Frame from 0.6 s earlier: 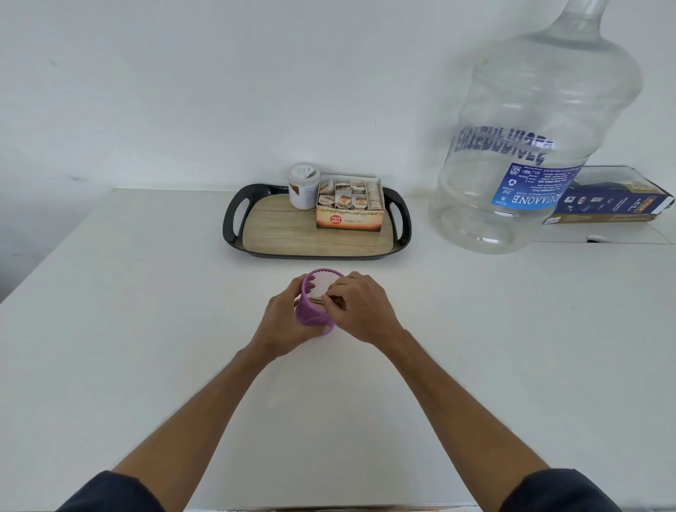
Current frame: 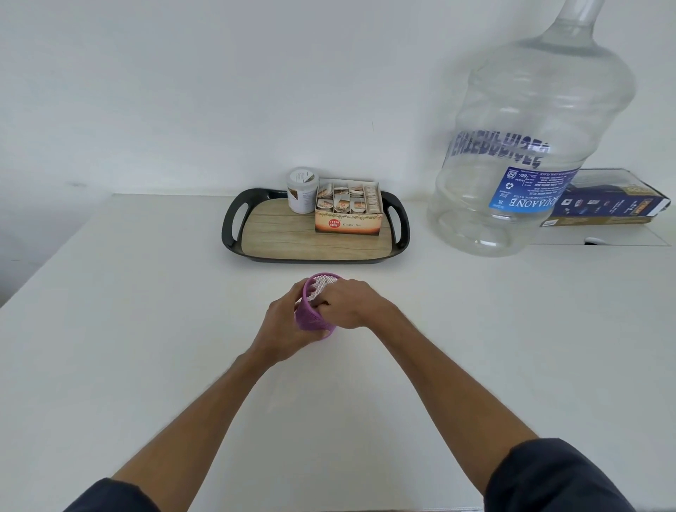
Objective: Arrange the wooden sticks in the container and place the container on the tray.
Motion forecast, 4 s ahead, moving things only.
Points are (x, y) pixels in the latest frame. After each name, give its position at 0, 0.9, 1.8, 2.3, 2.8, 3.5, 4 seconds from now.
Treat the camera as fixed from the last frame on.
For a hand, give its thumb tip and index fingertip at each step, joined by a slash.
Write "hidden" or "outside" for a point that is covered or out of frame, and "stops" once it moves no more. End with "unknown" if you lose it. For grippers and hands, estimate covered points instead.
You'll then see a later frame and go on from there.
purple mesh container: (318, 303) (319, 300) (315, 300) (303, 275) (282, 219) (264, 202) (263, 190)
bundle of wooden sticks: (319, 304) (330, 299) (320, 283) (310, 260) (290, 206) (270, 190) (267, 181)
left hand: (333, 334)/(318, 279) (334, 330)/(310, 283) (323, 321)/(302, 287) (312, 305)/(289, 264) (231, 277)/(217, 258) (211, 256)/(201, 239) (210, 249)/(203, 231)
right hand: (320, 304)/(313, 310) (326, 290)/(348, 269) (305, 312)/(331, 272) (280, 281)/(322, 252) (267, 223)/(298, 203) (252, 208)/(279, 188) (256, 200)/(281, 174)

